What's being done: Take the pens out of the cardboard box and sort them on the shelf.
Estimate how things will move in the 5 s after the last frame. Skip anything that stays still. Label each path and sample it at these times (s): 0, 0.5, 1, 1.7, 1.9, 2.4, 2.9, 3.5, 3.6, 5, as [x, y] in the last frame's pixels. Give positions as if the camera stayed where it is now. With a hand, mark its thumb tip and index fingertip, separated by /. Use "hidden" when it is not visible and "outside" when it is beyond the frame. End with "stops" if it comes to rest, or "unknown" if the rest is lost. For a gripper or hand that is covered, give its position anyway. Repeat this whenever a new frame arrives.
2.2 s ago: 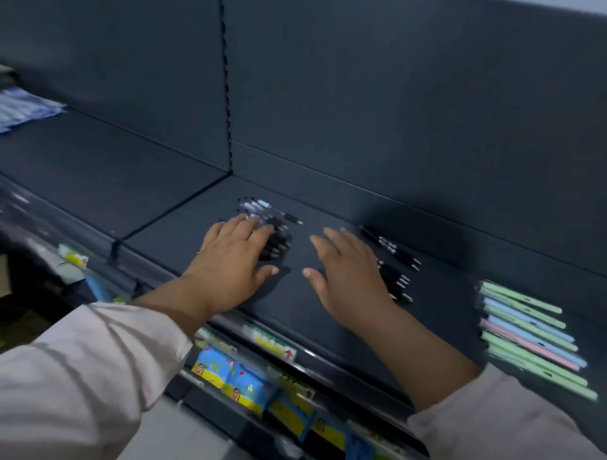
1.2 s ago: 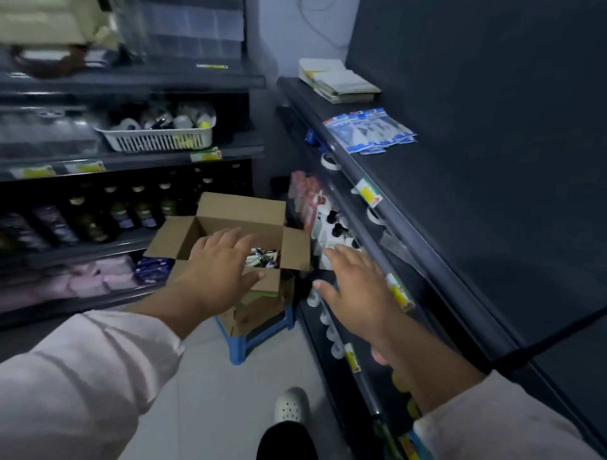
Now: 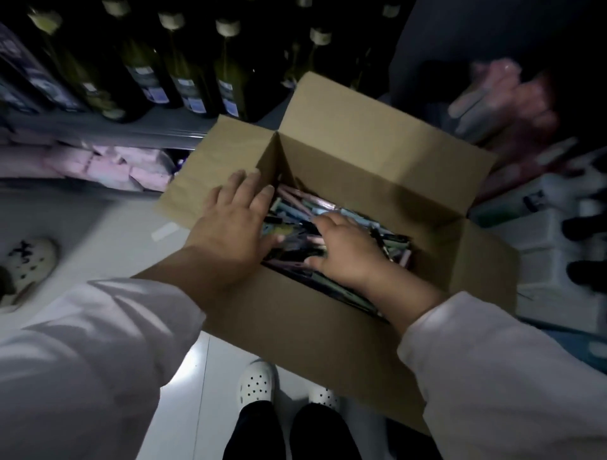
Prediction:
clear packaged ruler with yellow tab: hidden hidden [294, 252] [370, 200] [387, 186] [438, 167] outside outside outside outside
pair of pink pens: hidden hidden hidden [436, 180] [506, 157] outside hidden hidden hidden hidden
bunch of black pens: hidden hidden [294, 225] [420, 83] [538, 21] outside hidden hidden hidden hidden
left hand: [285, 226]/[270, 173] [260, 233]/[241, 182] [273, 228]/[251, 167] [367, 191]/[320, 123] [430, 175]/[373, 105] unknown
right hand: [303, 258]/[311, 212] [279, 257]/[284, 227] [310, 233]/[308, 213] [416, 143]/[415, 125] [493, 114]/[507, 81] outside unknown

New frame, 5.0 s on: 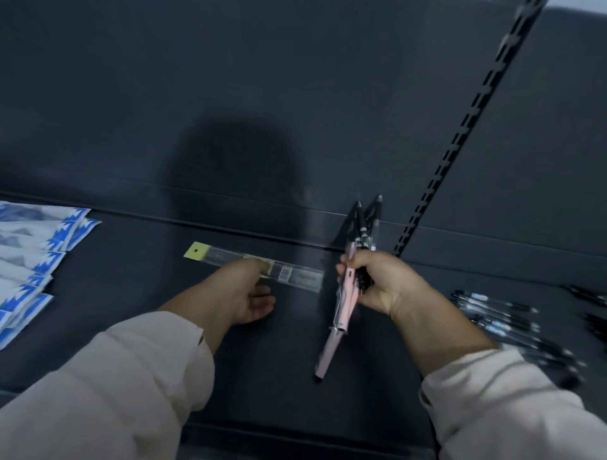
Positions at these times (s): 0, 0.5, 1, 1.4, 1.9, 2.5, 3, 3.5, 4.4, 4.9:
clear packaged ruler with yellow tab: [256, 267] [360, 289] stops
pair of pink pens: [341, 308] [339, 310] [388, 325] [567, 372] outside outside outside outside outside outside
bunch of black pens: [365, 242] [392, 256] [478, 294] outside outside outside outside outside outside outside
left hand: [271, 268]/[271, 280] [362, 288]/[361, 304] [394, 319]/[397, 320] [540, 342]/[547, 350] outside outside outside outside outside outside
right hand: [343, 268]/[343, 252] [356, 270]/[360, 260] [444, 278]/[447, 278] [586, 351]/[602, 359] outside outside outside outside outside outside

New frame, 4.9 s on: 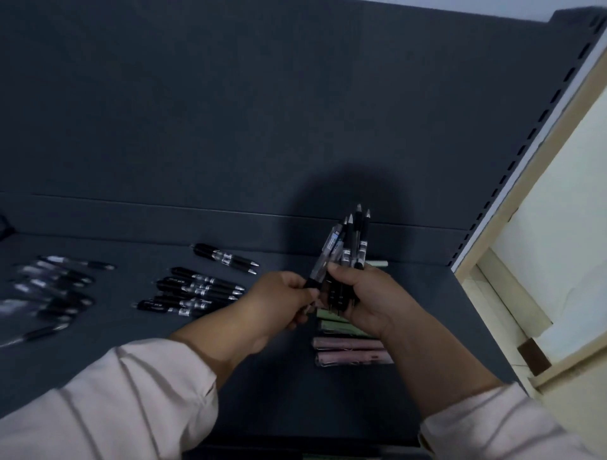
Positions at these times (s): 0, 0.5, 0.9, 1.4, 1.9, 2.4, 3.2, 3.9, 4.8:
bunch of black pens: [349, 258] [240, 245] [147, 252] [133, 259] [108, 263] [122, 269] [11, 306] outside [206, 291]
clear pens with black grips: [324, 261] [187, 251] [58, 263] [36, 276] [38, 283] stops
left hand: [315, 289]/[317, 295] [175, 276]/[170, 275] [59, 283]/[46, 289] [51, 278]/[43, 289] [99, 255]/[101, 266] [125, 253]/[132, 257] [37, 285]/[46, 283] outside [181, 308]/[202, 304]
right hand: [325, 268]/[319, 261] [216, 254]/[216, 251] [124, 265]/[124, 263] [109, 273]/[109, 270] [86, 286]/[78, 280] [110, 284]/[100, 291] [61, 241]/[56, 238] [61, 255]/[64, 255] [234, 255]/[229, 265]

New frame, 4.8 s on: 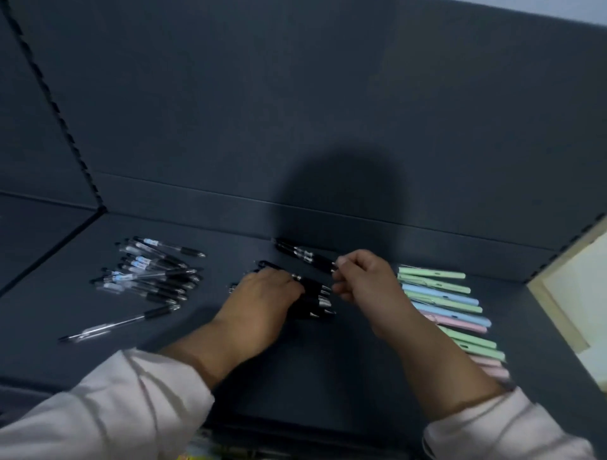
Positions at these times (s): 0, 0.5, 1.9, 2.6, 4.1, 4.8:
bunch of black pens: [305, 289] [291, 297] hidden hidden hidden hidden
left hand: [284, 305]/[299, 301] [312, 351]/[314, 298] unknown
right hand: [338, 258]/[336, 268] [337, 283]/[335, 295] outside outside outside outside

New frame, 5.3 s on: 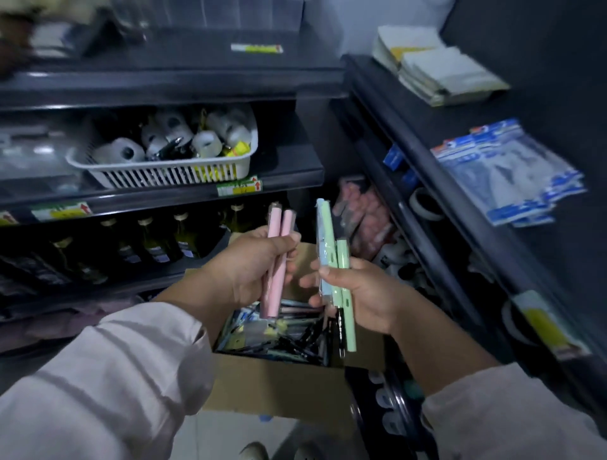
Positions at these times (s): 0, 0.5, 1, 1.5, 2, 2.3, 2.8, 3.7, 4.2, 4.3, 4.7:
pair of pink pens: [276, 263] [457, 343] hidden hidden hidden hidden hidden hidden hidden hidden hidden
pastel green and blue pens: [327, 248] [528, 336] hidden hidden hidden hidden hidden hidden hidden hidden hidden
pastel green pen: [346, 296] outside hidden hidden hidden hidden hidden hidden hidden hidden hidden
black pen with silver tip: [340, 322] [474, 430] outside hidden hidden hidden hidden hidden hidden hidden hidden
left hand: [301, 237]/[299, 239] [481, 294]/[469, 291] outside unknown
right hand: [315, 270]/[306, 267] [434, 329]/[420, 325] outside unknown

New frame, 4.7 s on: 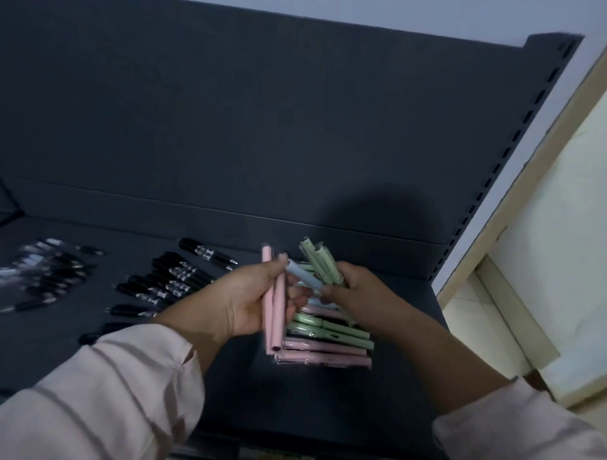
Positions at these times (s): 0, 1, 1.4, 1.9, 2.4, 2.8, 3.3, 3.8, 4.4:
pair of pink pens: [273, 300] [301, 301] [310, 286] [320, 270] [328, 281] [328, 322] [359, 325] hidden hidden
pastel green and blue pens: [313, 270] [345, 301] [345, 301] [345, 301] [345, 301] [345, 301] [345, 301] hidden hidden
pastel green pen: [331, 268] [349, 308] [349, 308] [349, 308] [349, 308] [349, 308] [349, 308] hidden hidden
left hand: [291, 257]/[304, 279] [314, 284]/[323, 282] [300, 257]/[311, 273] [312, 263]/[308, 258] [310, 270]/[299, 267] [293, 311]/[289, 298] [221, 331]/[207, 292] outside unknown
right hand: [319, 285]/[316, 280] [313, 256]/[309, 243] [354, 249]/[356, 252] [339, 272]/[345, 266] [346, 288]/[348, 282] [347, 316]/[345, 316] [264, 321]/[267, 292] outside unknown

